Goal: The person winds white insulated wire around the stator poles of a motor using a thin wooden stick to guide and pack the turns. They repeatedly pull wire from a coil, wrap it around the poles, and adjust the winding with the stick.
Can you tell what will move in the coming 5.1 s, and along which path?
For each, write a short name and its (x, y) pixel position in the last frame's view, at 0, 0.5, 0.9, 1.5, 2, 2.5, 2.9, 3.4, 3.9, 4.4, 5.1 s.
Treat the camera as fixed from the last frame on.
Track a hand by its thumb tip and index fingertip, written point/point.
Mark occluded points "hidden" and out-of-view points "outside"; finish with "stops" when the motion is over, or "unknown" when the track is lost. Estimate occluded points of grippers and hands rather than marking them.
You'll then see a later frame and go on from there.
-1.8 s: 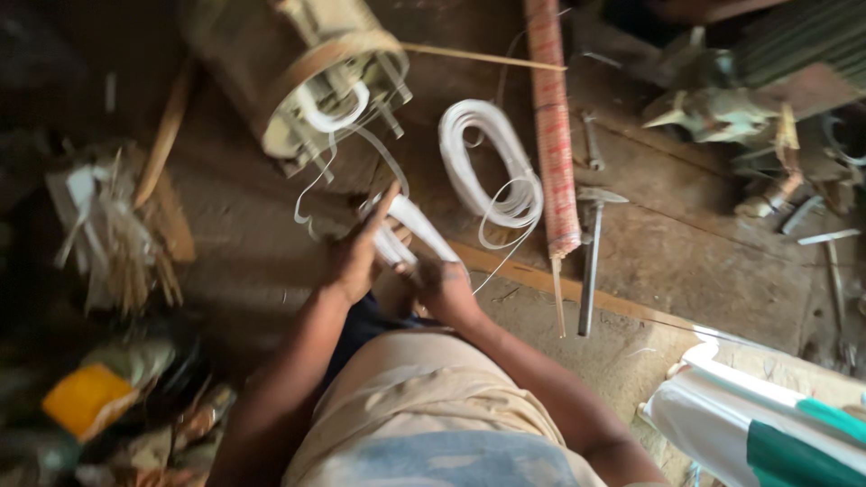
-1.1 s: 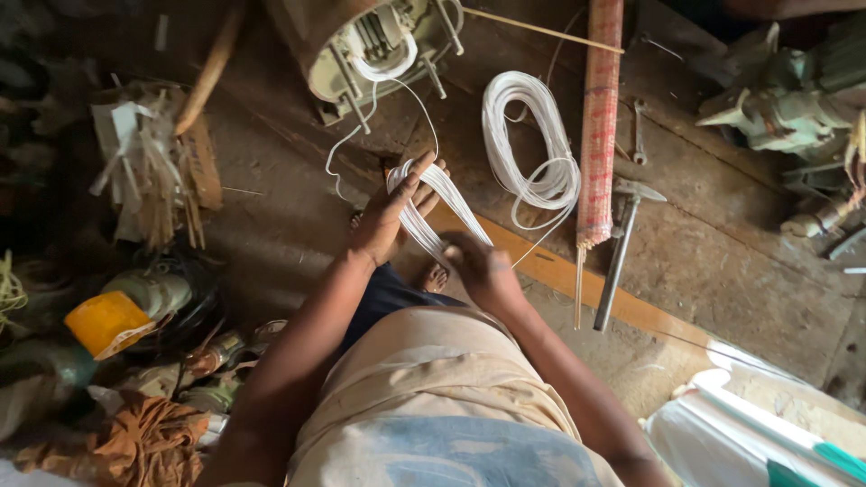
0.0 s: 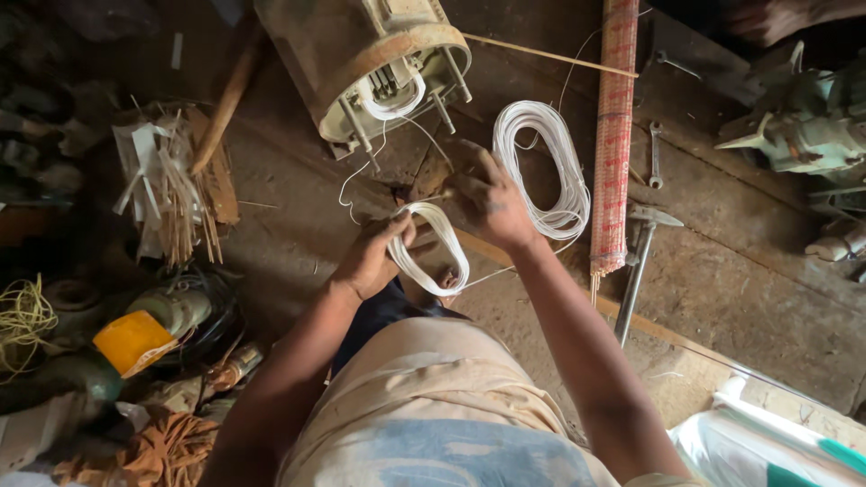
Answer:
small white wire winding coil: (429, 249) (433, 226) (435, 183) (443, 176) (436, 181) (440, 166) (437, 164) (436, 152) (438, 157) (430, 141) (413, 137)
left hand: (400, 210)/(411, 230) (413, 184)/(435, 161) (404, 127)/(433, 106) (405, 102)/(447, 91) (398, 115)/(439, 109) (408, 118)/(420, 121) (398, 117)/(423, 98) (409, 113)/(412, 111) (406, 118)/(406, 120) (419, 173)/(427, 129) (399, 168)/(408, 137)
right hand: (451, 200)/(452, 183) (445, 189)/(446, 173) (456, 162)/(463, 131) (461, 156)/(456, 130) (450, 172)/(449, 132) (456, 154)/(447, 102) (450, 142)/(435, 103) (449, 129)/(439, 89) (458, 135)/(437, 93) (454, 118)/(435, 77) (441, 116)/(437, 103)

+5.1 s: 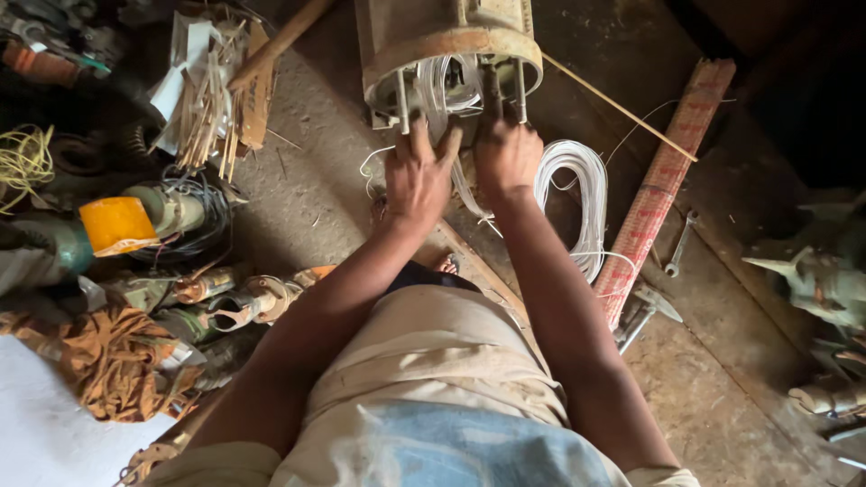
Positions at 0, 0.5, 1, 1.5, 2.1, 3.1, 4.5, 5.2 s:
small white wire winding coil: (456, 135) (451, 133) (460, 130) (468, 125) (475, 130) (486, 122) (481, 126) (479, 127)
left hand: (430, 160)/(451, 134) (436, 139)/(433, 121) (437, 134)/(446, 114) (445, 133)/(454, 107) (444, 137)/(444, 126) (457, 125)/(462, 100) (453, 140)/(464, 127) (460, 133)/(462, 108)
right hand: (491, 126)/(491, 112) (480, 115)/(488, 66) (492, 98)/(493, 61) (493, 125)/(493, 74) (503, 103)/(500, 61) (509, 125)/(512, 117) (501, 115)/(511, 77) (504, 120)/(498, 84)

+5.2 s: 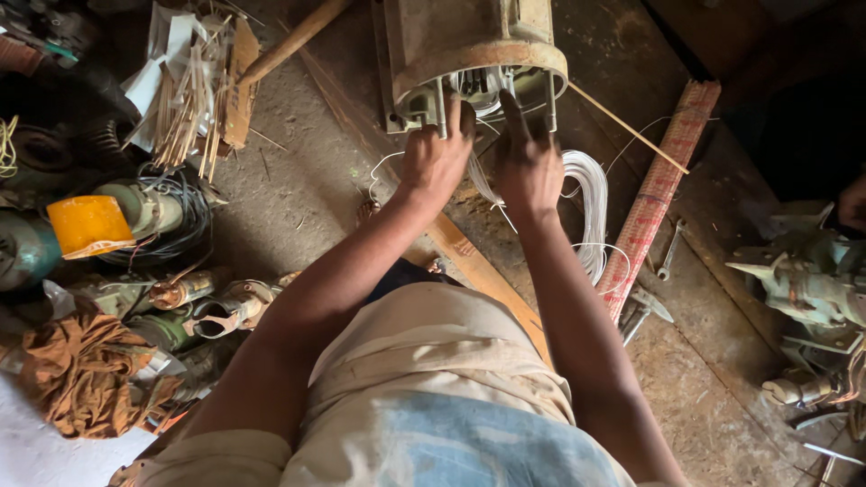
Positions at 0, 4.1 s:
left hand: (459, 140)/(462, 116) (505, 13)/outside
right hand: (509, 130)/(506, 95) (421, 98)/(419, 116)

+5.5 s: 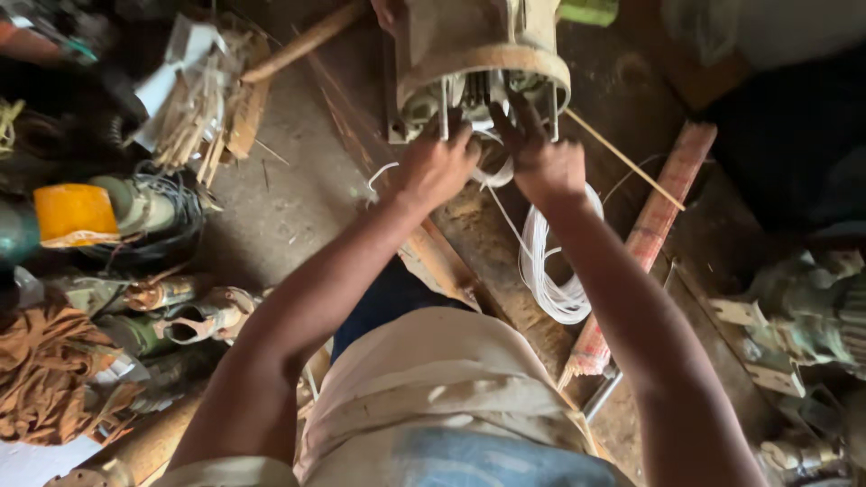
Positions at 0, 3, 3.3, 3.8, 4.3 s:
small white wire winding coil: (490, 142) (469, 146) (465, 148) stops
cylindrical metal motor stator housing: (476, 54) hidden hidden hidden (450, 81)
right hand: (525, 142)/(493, 107) (414, 138)/(423, 107) (411, 143)/(416, 111) (406, 141)/(408, 111) (402, 145)/(408, 120)

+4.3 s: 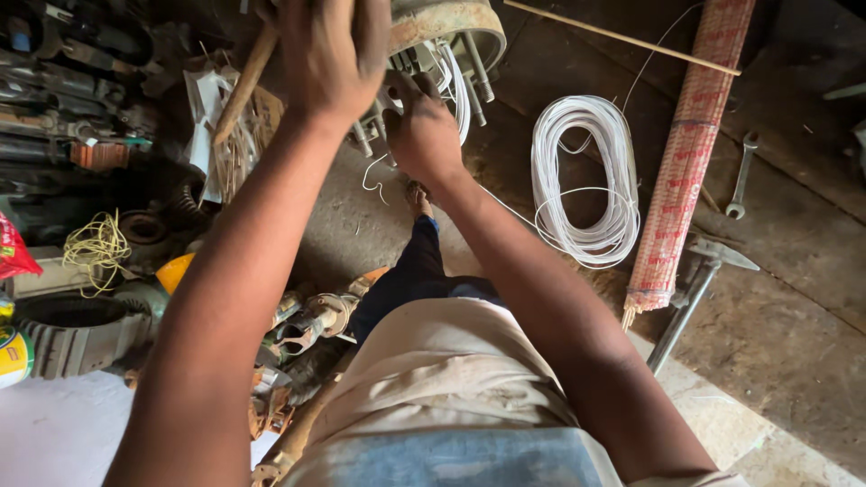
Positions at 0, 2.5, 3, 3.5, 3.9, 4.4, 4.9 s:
small white wire winding coil: (451, 92) (441, 84) (443, 87) (443, 74) (429, 77) (432, 76) (434, 84)
right hand: (390, 123)/(386, 95) (399, 133)/(392, 109) (406, 129)/(390, 86) (421, 135)/(412, 100) (472, 121)/(454, 80) (489, 98)/(475, 62) (465, 117)/(462, 82)

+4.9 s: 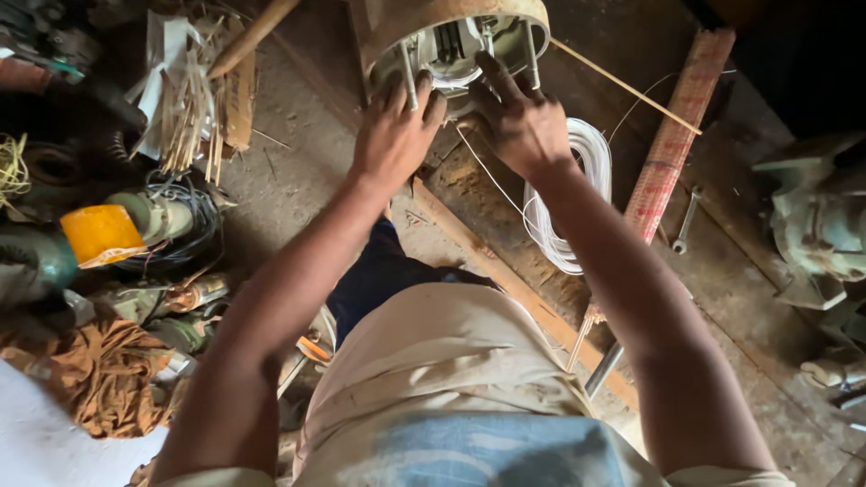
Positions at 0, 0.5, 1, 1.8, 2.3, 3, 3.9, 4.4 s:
small white wire winding coil: (457, 78) (455, 62) (459, 47) (457, 64) (457, 64) (457, 64) (429, 74) (427, 79)
cylindrical metal motor stator housing: (453, 30) (453, 30) (453, 30) (453, 30) (446, 12) (437, 5) (458, 38) (458, 38)
left hand: (434, 110)/(439, 95) (425, 82)/(425, 70) (458, 96)/(457, 56) (336, 25)/outside outside (454, 160)/(457, 99) (420, 110)/(429, 94) (425, 111)/(442, 105)
right hand: (467, 121)/(471, 88) (468, 80)/(461, 54) (470, 79)/(462, 43) (502, 149)/(515, 129) (408, 95)/(449, 68) outside (453, 134)/(456, 100) (427, 127)/(438, 106)

